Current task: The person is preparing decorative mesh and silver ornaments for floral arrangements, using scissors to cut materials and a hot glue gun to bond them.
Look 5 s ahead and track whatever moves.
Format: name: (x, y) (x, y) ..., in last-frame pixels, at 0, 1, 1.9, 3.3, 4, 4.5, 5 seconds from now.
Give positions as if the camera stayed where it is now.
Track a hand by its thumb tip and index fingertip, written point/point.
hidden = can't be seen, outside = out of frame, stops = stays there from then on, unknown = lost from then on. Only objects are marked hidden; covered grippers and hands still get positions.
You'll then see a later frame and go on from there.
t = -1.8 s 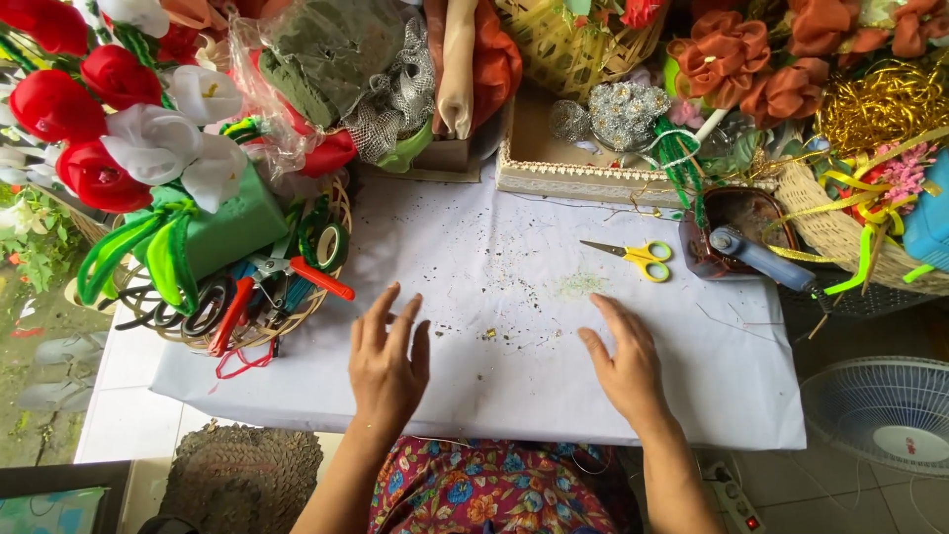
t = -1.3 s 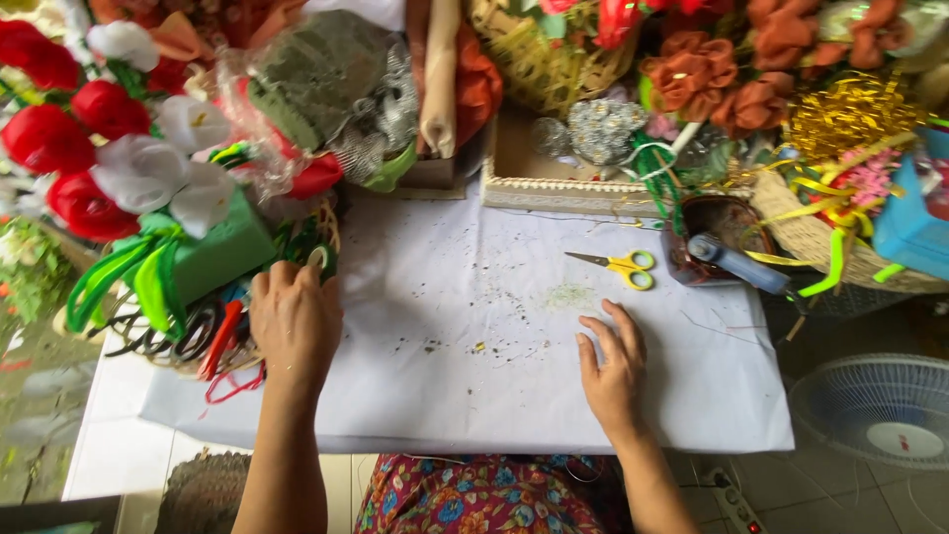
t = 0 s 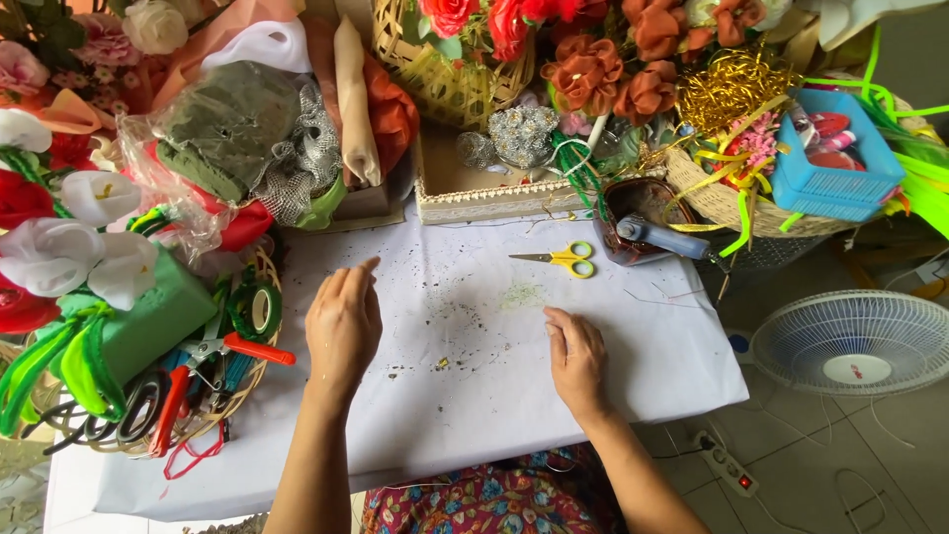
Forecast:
long thin silver wire: hidden hidden hidden (595, 478) (483, 492) (462, 479) (454, 471)
left hand: (361, 284)/(376, 262) (341, 285)/(340, 246) (364, 273)/(366, 250) (416, 498)/(431, 515) (449, 493)/(462, 497) (424, 506)/(432, 488) (406, 502)/(412, 509)
right hand: (552, 327)/(543, 316) (615, 461)/(608, 476) (582, 484)/(581, 471) (651, 431)/(637, 438) outside/(517, 524) (539, 507)/(536, 519) (533, 509)/(526, 512)

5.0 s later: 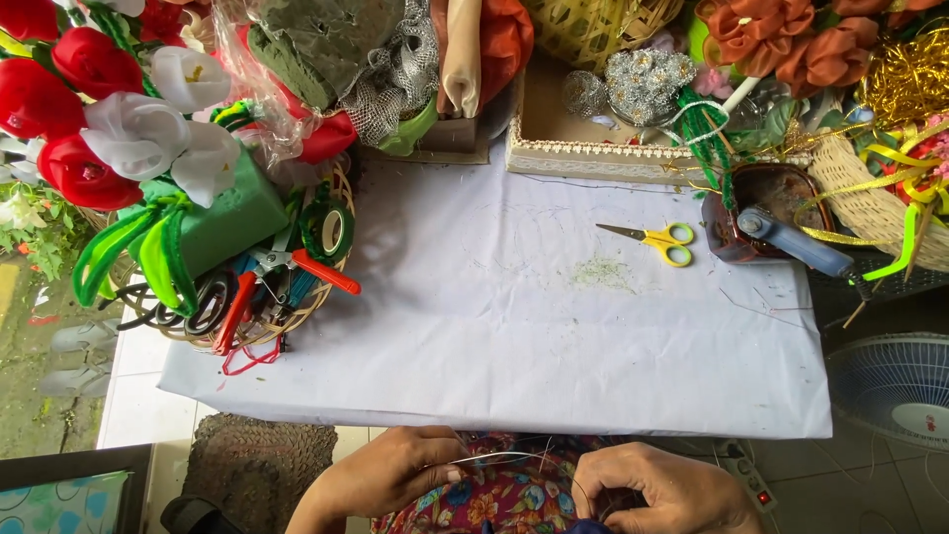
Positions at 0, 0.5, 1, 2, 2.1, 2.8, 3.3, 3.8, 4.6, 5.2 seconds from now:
long thin silver wire: (513, 454) (519, 428) (521, 439) (555, 435) (563, 435) (561, 456) (534, 460) (528, 458) (556, 430) (670, 409)
left hand: (461, 475)/(461, 477) (462, 436)/(462, 446) (467, 449)/(469, 463) (502, 436)/(493, 445) (514, 445)/(508, 451) (542, 488)/(555, 461) (474, 476)/(485, 445) (443, 470)/(459, 459) (460, 414)/(467, 417) (534, 323)/(544, 309)
right hand: (595, 518)/(585, 517) (587, 510)/(556, 488) (584, 522)/(557, 500) outside/(595, 510) (630, 524)/(591, 488) (615, 452)/(586, 449) (624, 441)/(595, 444) (636, 426)/(611, 432) (640, 426)/(622, 427) (704, 373)/(686, 370)

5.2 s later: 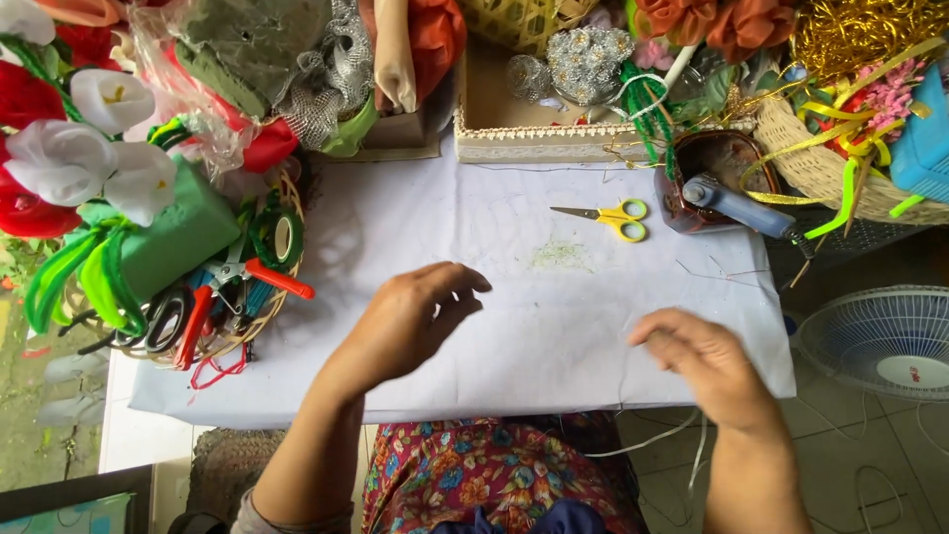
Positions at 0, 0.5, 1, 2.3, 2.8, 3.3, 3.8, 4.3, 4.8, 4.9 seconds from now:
long thin silver wire: (623, 378) (474, 263) (545, 321) (491, 265) stops
left hand: (476, 307)/(485, 292) (374, 296)/(408, 272) (522, 314)/(522, 319) (400, 182)/(420, 168) (386, 190)/(402, 198) (390, 187)/(404, 194) (389, 191)/(394, 202) (409, 195)/(425, 202) stops
right hand: (652, 341)/(635, 340) (749, 377)/(722, 366) (569, 349)/(543, 313) (532, 316)/(511, 312) (534, 320)/(510, 316) (534, 319)/(508, 315) (536, 320)/(510, 316) (535, 318)/(509, 311) (531, 320)/(507, 310) (528, 322)/(515, 302)

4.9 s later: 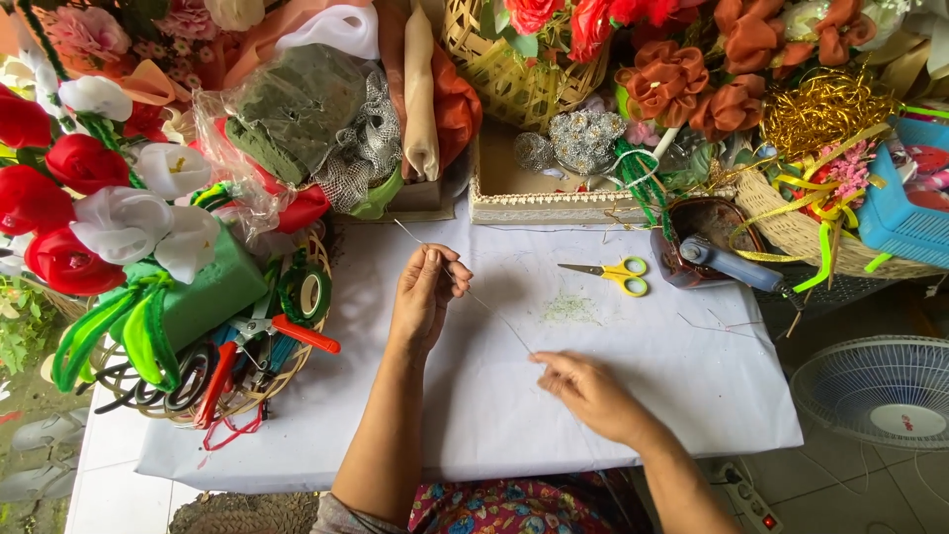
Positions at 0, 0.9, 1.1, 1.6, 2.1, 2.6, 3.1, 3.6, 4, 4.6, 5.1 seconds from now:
long thin silver wire: (507, 323) (535, 348) (533, 349) (532, 348) (533, 347) (533, 347) (533, 346) (533, 342) (535, 341) (529, 335) (533, 330)
left hand: (436, 253)/(454, 259) (450, 256)/(467, 263) (451, 255)/(468, 263) (450, 255)/(467, 262) (451, 254)/(467, 261) (450, 255)/(467, 261) (453, 254)/(470, 263) (444, 251)/(462, 259) (438, 252)/(456, 257) (441, 251)/(458, 257) (437, 247)/(443, 242)
right hand: (547, 376)/(532, 357) (637, 156)/(651, 145) (612, 163)/(606, 170) (593, 174)/(594, 175) (593, 176)/(588, 172) (580, 185)/(574, 178) (553, 178)/(548, 176) (513, 176)/(519, 181) (500, 170)/(526, 197) (492, 170)/(531, 196) (512, 183)/(535, 190)

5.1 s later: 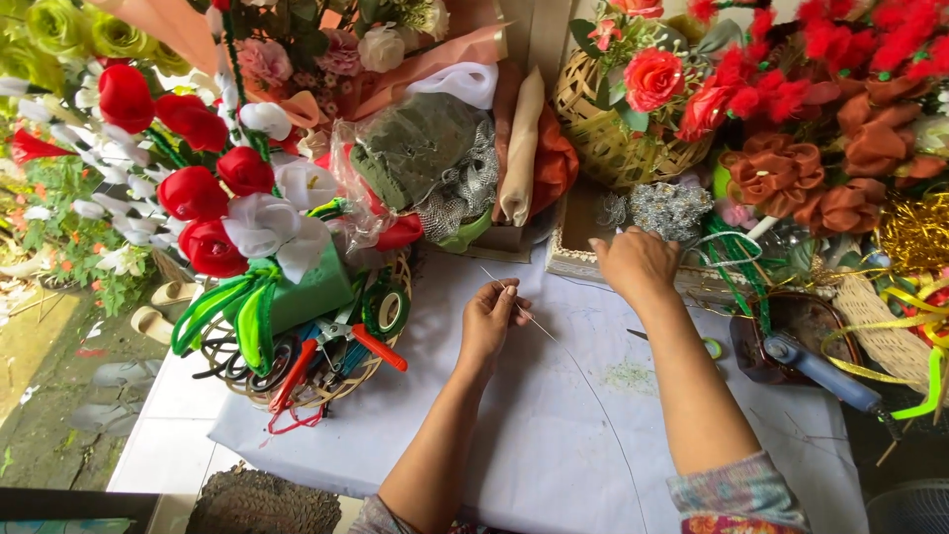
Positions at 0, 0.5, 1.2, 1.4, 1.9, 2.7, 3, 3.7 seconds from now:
long thin silver wire: (590, 389) (583, 384) (559, 368) (549, 362) (519, 342) stops
small white fabric bud: hidden (594, 288) (558, 349) (558, 352) (554, 359) (552, 359) (554, 360) (571, 342)
small white fabric bud: (12, 86) (12, 86) (12, 86) (12, 86) (12, 86) (2, 76) (1, 72) (176, 269)
left hand: (511, 288)/(517, 284) (508, 289)/(485, 280) (518, 315)/(506, 290) (523, 317)/(519, 302) (18, 116)/outside (21, 78)/(29, 76) (11, 71)/(36, 72) (188, 281)/(205, 259)
right hand: (596, 242)/(616, 251) (592, 305)/(599, 300) (569, 360)/(555, 343) (569, 363)/(554, 345) (566, 367)/(551, 348) (565, 363)/(549, 346) (566, 363)/(549, 347) (575, 350)/(569, 333)

